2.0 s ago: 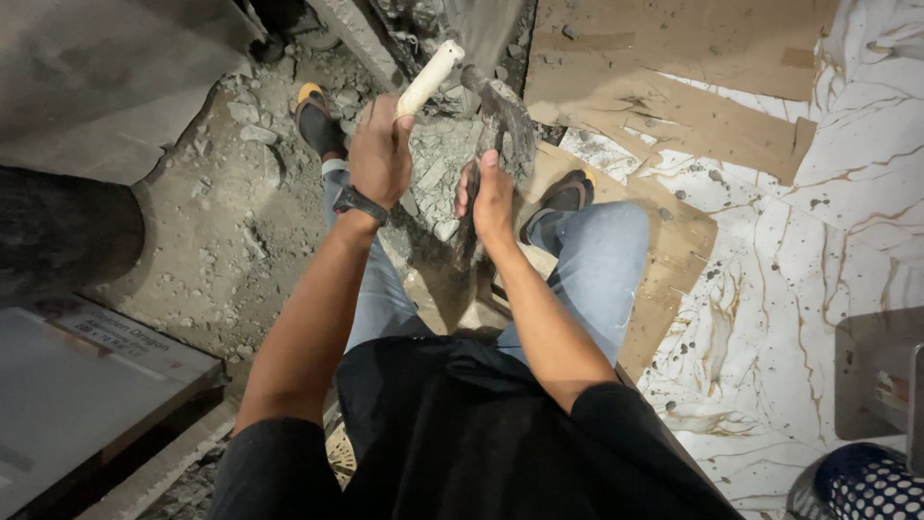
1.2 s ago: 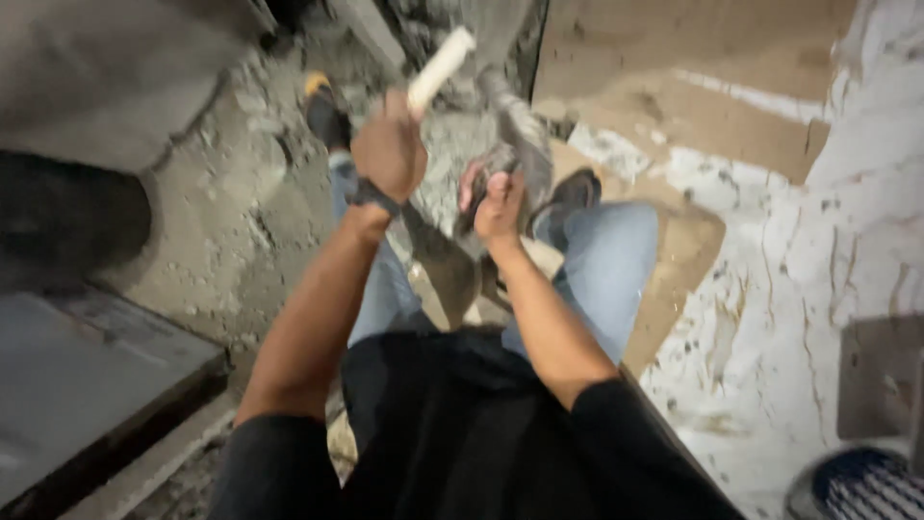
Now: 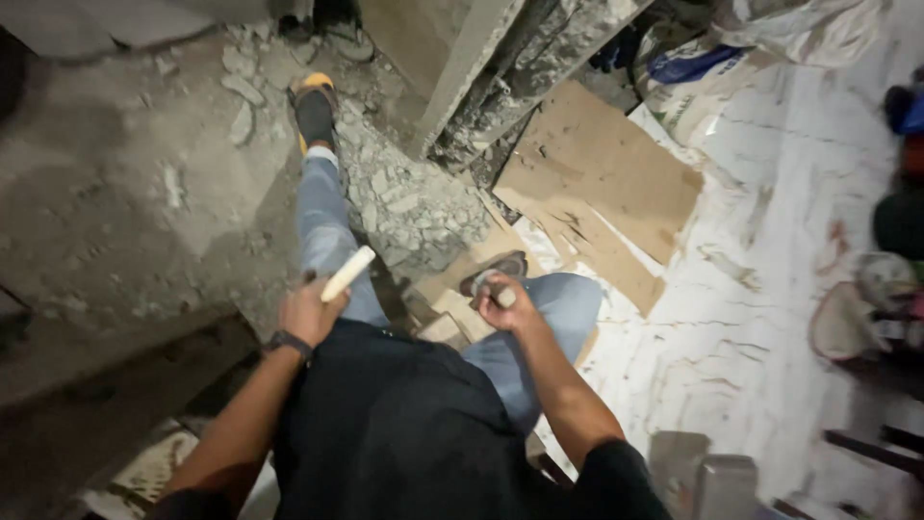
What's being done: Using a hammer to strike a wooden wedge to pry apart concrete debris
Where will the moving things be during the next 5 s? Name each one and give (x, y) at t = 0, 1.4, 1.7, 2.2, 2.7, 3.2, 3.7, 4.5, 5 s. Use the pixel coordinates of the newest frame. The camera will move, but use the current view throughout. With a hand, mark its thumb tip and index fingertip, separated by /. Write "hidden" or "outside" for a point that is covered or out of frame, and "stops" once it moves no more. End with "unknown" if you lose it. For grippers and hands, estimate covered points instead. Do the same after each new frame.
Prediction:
claw hammer with dark handle: (495, 289) (490, 285) (498, 288) (497, 285) (496, 282) (496, 282) (497, 279) (497, 282) (534, 222)
cream-white stick (wedge): (346, 274) (333, 291) (333, 272) (360, 215) (335, 229) (330, 224) (328, 227) (323, 226) (475, 145)
left hand: (348, 293)/(336, 284) (331, 303)/(313, 275) (335, 289)/(311, 257) (351, 242)/(341, 230) (332, 246)/(321, 223) (334, 243)/(319, 222) (332, 243)/(317, 224) (328, 242)/(314, 226) (460, 167)/(453, 148)
right hand: (490, 272)/(492, 279) (483, 259)/(482, 267) (488, 260)/(488, 270) (489, 266)/(490, 277) (488, 267)/(489, 277) (486, 265)/(489, 273) (487, 267)/(489, 274) (488, 265)/(488, 270) (507, 251)/(513, 260)

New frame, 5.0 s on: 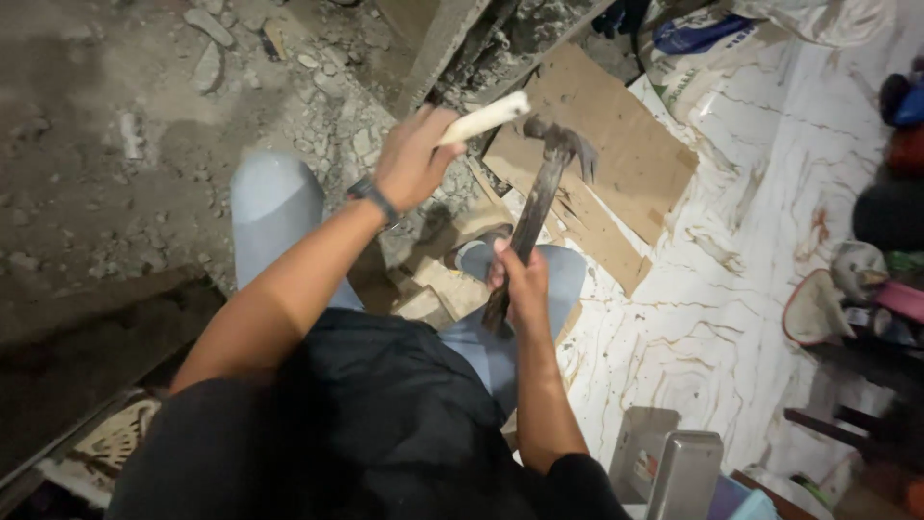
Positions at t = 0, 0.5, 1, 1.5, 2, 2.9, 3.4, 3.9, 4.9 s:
claw hammer with dark handle: (534, 214) (578, 226) (607, 233) (607, 219) (605, 172) (575, 207) (588, 70) (616, 68) (621, 79)
cream-white stick (wedge): (482, 118) (528, 61) (536, 46) (531, 43) (530, 38) (495, 21) (502, 20) (502, 27) (508, 29)
left hand: (462, 143)/(458, 118) (496, 81)/(497, 47) (502, 80)/(500, 45) (500, 78)/(494, 46) (498, 81)/(491, 50) (483, 60)/(479, 61) (487, 52)/(474, 40) (494, 50)/(485, 23) (496, 56)/(489, 37)
right hand: (501, 243)/(506, 252) (528, 263)/(534, 264) (569, 248)/(552, 225) (576, 212)/(559, 195) (574, 192)/(562, 180) (549, 237)/(530, 254) (576, 125)/(584, 137) (618, 108)/(613, 118) (609, 90)/(612, 133)

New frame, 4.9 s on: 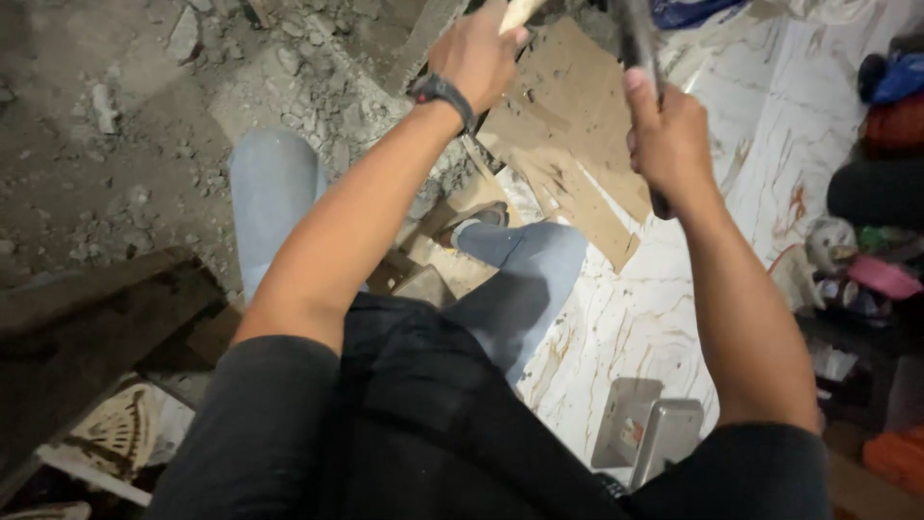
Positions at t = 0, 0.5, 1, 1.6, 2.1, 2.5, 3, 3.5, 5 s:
claw hammer with dark handle: (641, 65) (636, 76) (621, 169) (652, 141) (627, 105) (727, 104) (527, 217) (544, 265) (578, 228)
cream-white stick (wedge): (520, 12) (516, 16) (491, 22) (510, 31) (510, 37) (512, 34) (505, 33) (497, 27) (504, 37)
left hand: (507, 40)/(500, 19) (504, 44)/(494, 27) (489, 48)/(488, 17) (500, 50)/(485, 45) (505, 46)/(503, 41) (502, 51)/(489, 43) (487, 57)/(487, 37) (507, 53)/(503, 68) (458, 55)/(454, 38)
right hand: (631, 77)/(628, 121) (633, 76)/(620, 132) (630, 190)/(600, 231) (661, 184)/(617, 213) (638, 107)/(616, 133) (721, 123)/(660, 144) (543, 224)/(514, 263) (558, 289)/(529, 324) (517, 236)/(523, 241)

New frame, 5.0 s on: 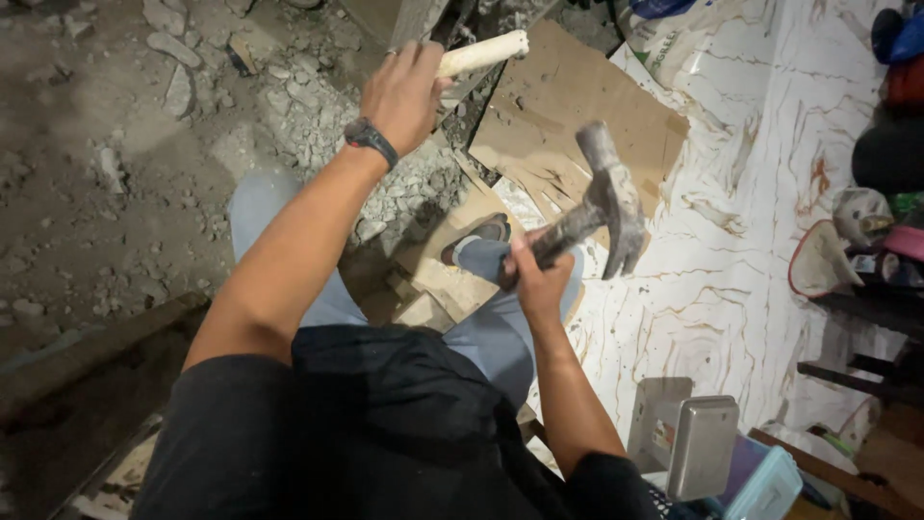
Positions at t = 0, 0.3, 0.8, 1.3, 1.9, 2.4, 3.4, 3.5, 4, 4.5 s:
claw hammer with dark handle: (575, 228) (522, 152) (540, 180) (487, 173) (579, 151) (605, 97) (543, 200) (554, 202) (669, 137) (558, 136)
cream-white stick (wedge): (481, 55) (482, 57) (479, 50) (442, 87) (477, 21) (475, 27) (489, 196) (479, 158) (486, 28) (492, 35)
left hand: (440, 77)/(434, 63) (439, 85)/(433, 67) (434, 87)/(434, 66) (431, 108)/(415, 117) (468, 40)/(455, 40) (468, 43)/(449, 31) (470, 204)/(462, 197) (455, 184)/(447, 191) (484, 43)/(466, 64) (489, 71)/(470, 90)
right hand: (515, 242)/(522, 247) (494, 178)/(495, 197) (497, 184)/(498, 203) (462, 200)/(470, 212) (539, 193)/(546, 199) (583, 110)/(580, 119) (534, 220)/(520, 246) (549, 227)/(531, 249) (660, 193)/(612, 193) (556, 168)/(545, 205)

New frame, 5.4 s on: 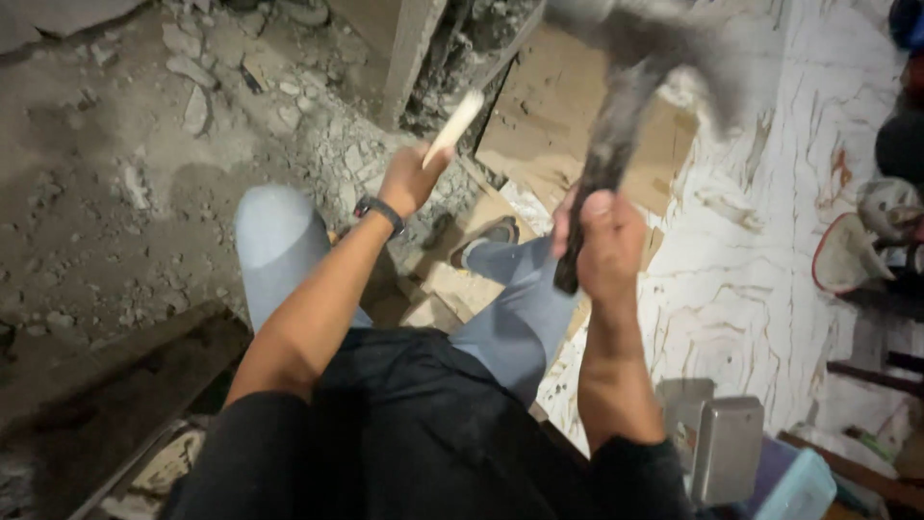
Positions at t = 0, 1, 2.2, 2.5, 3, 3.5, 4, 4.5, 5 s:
claw hammer with dark handle: (615, 133) (665, 115) (573, 231) (581, 201) (545, 123) (619, 121) (539, 137) (617, 124) (517, 127)
cream-white stick (wedge): (453, 127) (467, 42) (450, 94) (467, 41) (457, 55) (462, 45) (446, 52) (461, 53) (459, 65)
left hand: (452, 149)/(438, 167) (471, 54)/(447, 77) (435, 134)/(429, 145) (450, 76)/(443, 83) (449, 84)/(439, 85) (446, 70)/(431, 71) (443, 85)/(435, 88) (447, 84)/(429, 92) (447, 93)/(437, 89)
right hand: (604, 191)/(565, 212) (618, 172)/(598, 173) (562, 254)/(561, 276) (581, 228)/(561, 247) (540, 143)/(540, 163) (606, 171)/(588, 178) (540, 159)/(530, 195) (607, 170)/(579, 184) (507, 153)/(508, 193)

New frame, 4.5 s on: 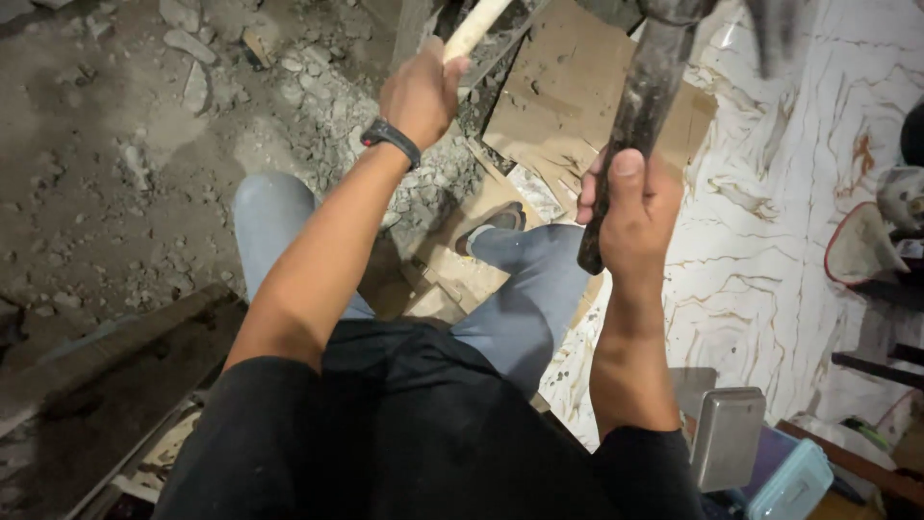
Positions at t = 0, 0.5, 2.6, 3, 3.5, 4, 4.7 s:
claw hammer with dark handle: (644, 104) (533, 107) hidden hidden (549, 244) (536, 228) (585, 223)
cream-white stick (wedge): (475, 26) (472, 39) (311, 193) (311, 197) (323, 206) (330, 205) outside
left hand: (460, 59)/(440, 67) (458, 69)/(448, 65) (302, 232)/(286, 196) (303, 230)/(291, 199) (310, 237)/(286, 205) (336, 223)/(318, 198) (479, 31)/(477, 18)
right hand: (631, 153)/(599, 168) (521, 134)/(520, 176) unknown

